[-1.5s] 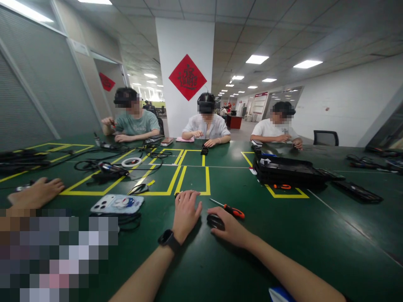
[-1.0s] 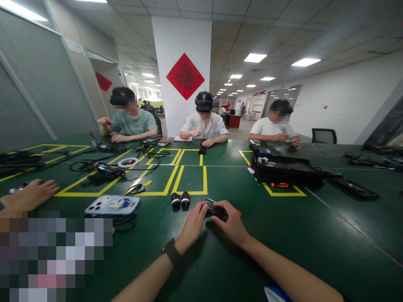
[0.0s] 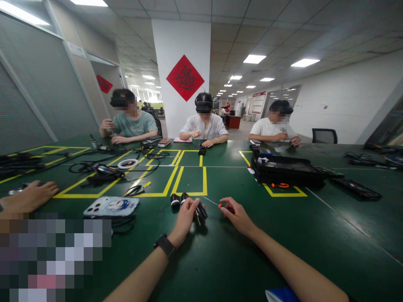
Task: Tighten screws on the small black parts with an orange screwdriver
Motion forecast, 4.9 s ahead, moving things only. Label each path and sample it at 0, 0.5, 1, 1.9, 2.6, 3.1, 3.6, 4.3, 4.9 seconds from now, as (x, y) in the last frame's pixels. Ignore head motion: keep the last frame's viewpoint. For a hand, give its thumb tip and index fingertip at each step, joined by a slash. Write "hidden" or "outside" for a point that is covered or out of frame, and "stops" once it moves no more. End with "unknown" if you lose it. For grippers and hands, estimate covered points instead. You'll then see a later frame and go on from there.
orange and black screwdriver: (221, 206) (218, 211) (219, 214) (218, 217) (219, 219) (216, 219) (215, 218) (215, 218) (220, 216)
left hand: (198, 199)/(198, 207) (195, 198)/(196, 206) (201, 203)/(200, 203) (203, 206)/(201, 206) (208, 210)/(202, 208) (206, 211)/(200, 207) stops
right hand: (223, 208)/(221, 204) (221, 212)/(218, 213) (219, 217)/(219, 215) (220, 220)/(218, 214) (221, 217)/(219, 218) (220, 221)/(217, 216) stops

